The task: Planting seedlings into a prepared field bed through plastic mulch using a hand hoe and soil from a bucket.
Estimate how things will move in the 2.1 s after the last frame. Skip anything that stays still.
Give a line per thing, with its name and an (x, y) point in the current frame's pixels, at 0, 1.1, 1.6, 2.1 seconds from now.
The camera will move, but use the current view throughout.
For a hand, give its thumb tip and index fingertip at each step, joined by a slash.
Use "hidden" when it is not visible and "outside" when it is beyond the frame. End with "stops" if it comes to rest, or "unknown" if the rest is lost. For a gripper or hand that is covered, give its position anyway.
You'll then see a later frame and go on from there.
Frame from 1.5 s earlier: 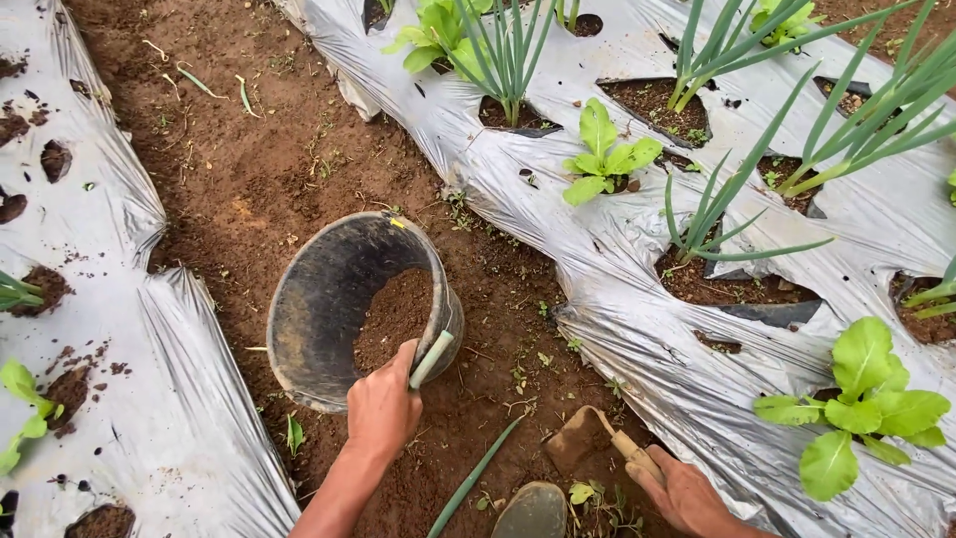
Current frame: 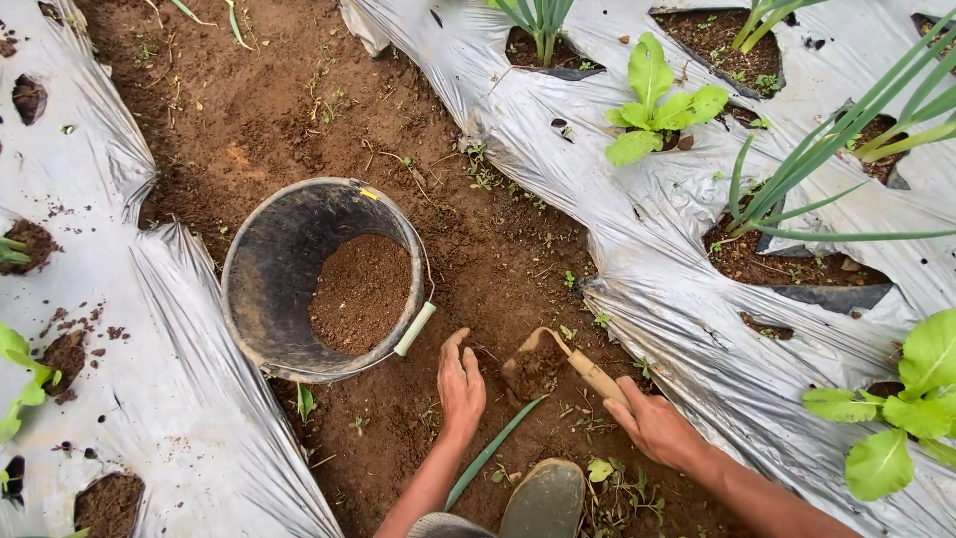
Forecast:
hand hoe with wooden handle: (577, 362) (671, 456) (561, 311) (560, 323)
left hand: (463, 351)/(464, 330) (522, 411)/(527, 400) (550, 431)/(547, 404) (503, 392)/(513, 395)
right hand: (611, 406)/(615, 404) (711, 518)/(725, 512) (574, 353)/(580, 360) (581, 368)/(591, 373)

